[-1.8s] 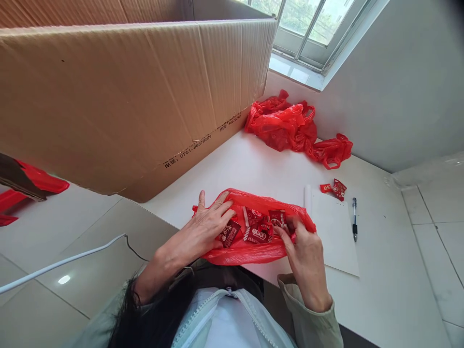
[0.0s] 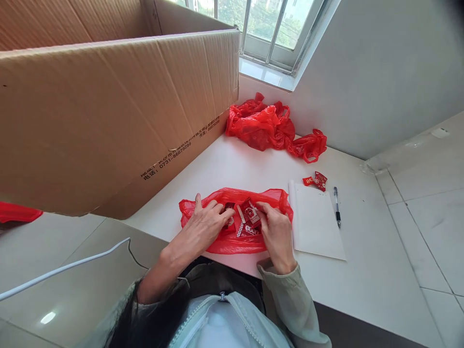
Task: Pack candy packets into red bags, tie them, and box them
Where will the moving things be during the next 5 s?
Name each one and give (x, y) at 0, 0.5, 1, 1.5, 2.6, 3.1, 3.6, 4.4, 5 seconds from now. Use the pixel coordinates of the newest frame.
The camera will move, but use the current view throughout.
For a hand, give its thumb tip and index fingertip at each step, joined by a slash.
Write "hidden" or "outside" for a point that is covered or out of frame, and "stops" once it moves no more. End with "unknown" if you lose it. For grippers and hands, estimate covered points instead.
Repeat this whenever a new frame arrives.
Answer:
red plastic bag: (238, 222) (240, 225) (240, 228) (241, 229) (240, 225) (251, 231) (258, 226) stops
left hand: (225, 218)/(233, 216) (220, 229)/(235, 208) (224, 231)/(230, 228) (225, 231)/(239, 221) (222, 216)/(234, 205) (242, 225)/(251, 226) (214, 223)/(205, 191) (176, 190)/(170, 156) (137, 88)/(160, 131)
right hand: (260, 211)/(253, 204) (271, 218)/(266, 217) (262, 225)/(256, 227) (256, 234)/(252, 227) (259, 225)/(252, 216) (271, 247)/(273, 222) (318, 226)/(343, 203) (360, 221)/(349, 209) (411, 175)/(405, 162)

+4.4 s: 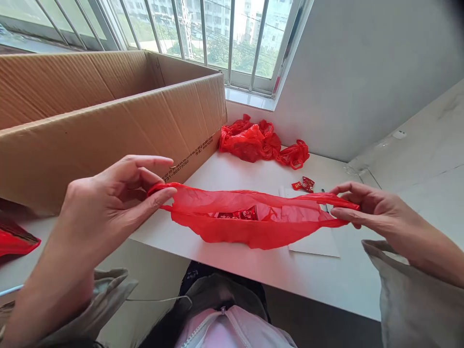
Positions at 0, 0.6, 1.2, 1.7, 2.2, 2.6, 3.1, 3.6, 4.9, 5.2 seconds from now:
red plastic bag: (246, 220) (241, 214) (240, 223) (245, 231) (254, 239) (245, 241) (246, 244) (242, 242) (248, 236) (249, 243)
bunch of red candy packets: (236, 214) (230, 220) (223, 226) hidden hidden hidden hidden hidden hidden hidden
left hand: (180, 195)/(175, 171) (157, 131)/(168, 154) (209, 250)/(217, 194) (250, 192)/(244, 189) (267, 204)/(255, 221) (264, 198)/(259, 222) (251, 226)/(250, 227) (244, 207)/(248, 216) (253, 215)/(251, 226) (258, 223)/(255, 227)
right hand: (329, 211)/(323, 203) (348, 170)/(345, 161) (324, 222)/(318, 220) (282, 180)/(285, 184) (253, 198)/(245, 187) (264, 208)/(259, 212) (247, 233)/(248, 192) (260, 209)/(250, 208) (266, 211)/(260, 221) (257, 216)/(250, 216)

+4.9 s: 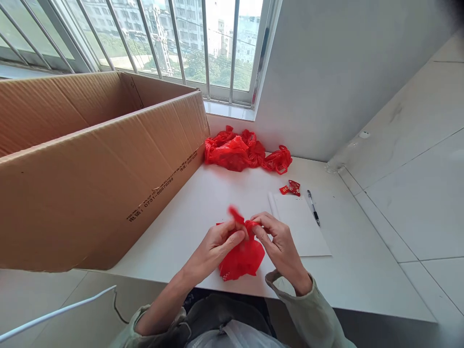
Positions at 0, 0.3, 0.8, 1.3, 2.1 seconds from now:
left hand: (244, 231)/(244, 242) (251, 238)/(248, 242) (251, 233)/(236, 238) (243, 248)/(240, 247) (232, 236)/(230, 245)
right hand: (257, 224)/(252, 235) (248, 233)/(242, 233) (253, 230)/(251, 236) (255, 230)/(246, 231) (244, 232)/(243, 236)

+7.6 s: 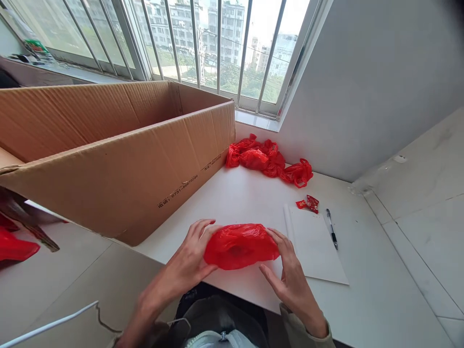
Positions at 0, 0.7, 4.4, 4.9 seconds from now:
left hand: (213, 258)/(223, 230) (184, 234)/(182, 222) (227, 243)/(237, 241) unknown
right hand: (267, 260)/(267, 230) (305, 250)/(313, 240) (260, 233)/(254, 235) (266, 253)/(255, 245)

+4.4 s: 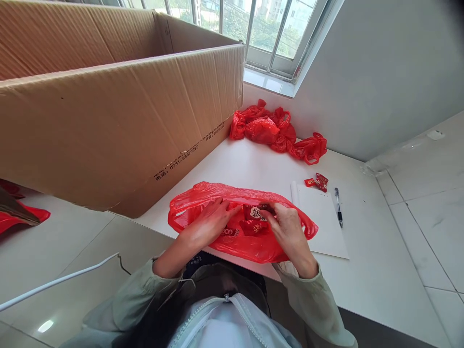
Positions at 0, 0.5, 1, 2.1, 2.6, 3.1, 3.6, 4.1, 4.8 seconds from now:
red plastic bag: (241, 222) (245, 226) (247, 229) (248, 228) (248, 227) (246, 227) (246, 229) (251, 229) (242, 224)
bunch of red candy packets: (252, 219) (255, 226) (253, 220) (244, 218) (241, 213) (244, 216) (247, 230) (242, 227) (227, 229)
right hand: (265, 210)/(258, 211) (268, 228)/(258, 220) (267, 215)/(258, 218) (258, 221)/(253, 223) (259, 215)/(258, 222) (263, 219)/(259, 221) (268, 230)/(262, 230) (261, 225)/(254, 223) (234, 218)/(230, 215)

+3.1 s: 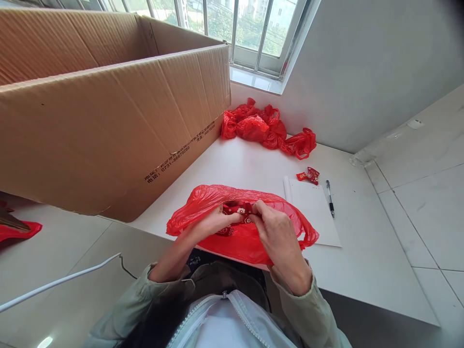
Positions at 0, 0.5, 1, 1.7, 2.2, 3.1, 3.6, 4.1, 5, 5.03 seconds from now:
red plastic bag: (239, 223) (240, 226) (244, 225) (235, 221) (242, 219) (245, 210) (249, 218) (248, 217) (243, 225) (244, 225)
bunch of red candy packets: (236, 213) (241, 227) (236, 224) (221, 227) (236, 212) (252, 206) (225, 226) hidden hidden hidden
left hand: (243, 216)/(244, 215) (218, 252)/(234, 239) (202, 239)/(211, 227) (201, 208)/(205, 193) (202, 216)/(210, 198) (166, 163)/(155, 156) (162, 268)/(163, 175) (230, 259)/(239, 177) (258, 214)/(243, 178) (261, 220)/(246, 179)
right hand: (255, 214)/(251, 217) (262, 225)/(256, 225) (255, 221)/(248, 220) (228, 216)/(225, 214) (229, 223)/(218, 220) (343, 168)/(346, 152) (334, 226)/(333, 189) (263, 214)/(263, 190) (272, 192)/(273, 199) (274, 195)/(275, 203)

